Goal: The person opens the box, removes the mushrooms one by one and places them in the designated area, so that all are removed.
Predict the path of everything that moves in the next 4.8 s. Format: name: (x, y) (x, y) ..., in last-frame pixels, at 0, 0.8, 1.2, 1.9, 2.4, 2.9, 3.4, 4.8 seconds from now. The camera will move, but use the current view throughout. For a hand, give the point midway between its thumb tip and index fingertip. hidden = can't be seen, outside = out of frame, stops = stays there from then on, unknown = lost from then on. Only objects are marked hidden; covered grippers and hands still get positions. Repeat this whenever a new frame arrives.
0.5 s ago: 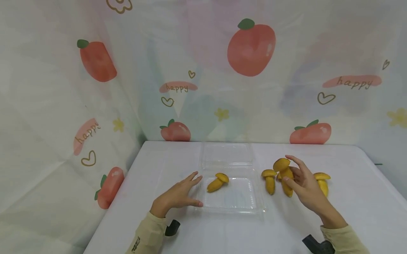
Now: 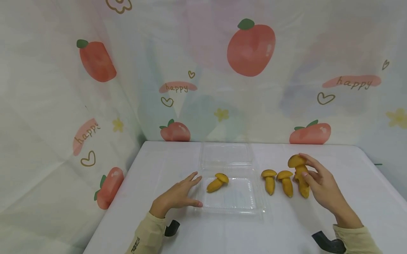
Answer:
yellow-brown mushroom: (300, 169) (319, 171) (329, 173) (342, 179) (343, 185) stops
right hand: (305, 163) (323, 164) (334, 166) (350, 172) (354, 179) (351, 180) (350, 180) (346, 168)

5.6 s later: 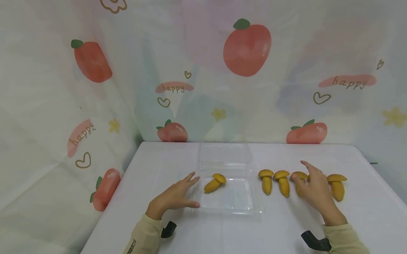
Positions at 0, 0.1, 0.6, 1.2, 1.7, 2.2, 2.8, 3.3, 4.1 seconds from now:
yellow mushroom: (215, 183) (215, 183) (215, 183) (215, 183) (215, 183) (215, 183) (213, 184) (213, 184) (229, 181)
right hand: (303, 168) (300, 169) (281, 173) (259, 174) (237, 179) (227, 183) (222, 186) (218, 185) (232, 182)

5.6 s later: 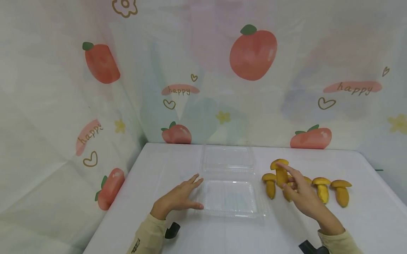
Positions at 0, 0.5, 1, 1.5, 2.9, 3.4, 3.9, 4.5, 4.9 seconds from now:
yellow mushroom: (281, 172) (303, 168) (319, 169) (338, 171) (350, 179) (355, 182) (364, 186) (363, 192) (362, 192)
right hand: (286, 174) (308, 169) (322, 168) (341, 169) (358, 178) (362, 179) (370, 184) (370, 190) (367, 188)

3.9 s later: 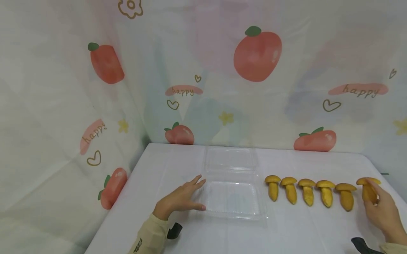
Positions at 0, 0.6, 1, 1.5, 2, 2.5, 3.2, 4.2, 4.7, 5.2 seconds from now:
right hand: (375, 188) (376, 194) (373, 192) (374, 194) (373, 192) (377, 192) (378, 184) (347, 174) (331, 174) (322, 176)

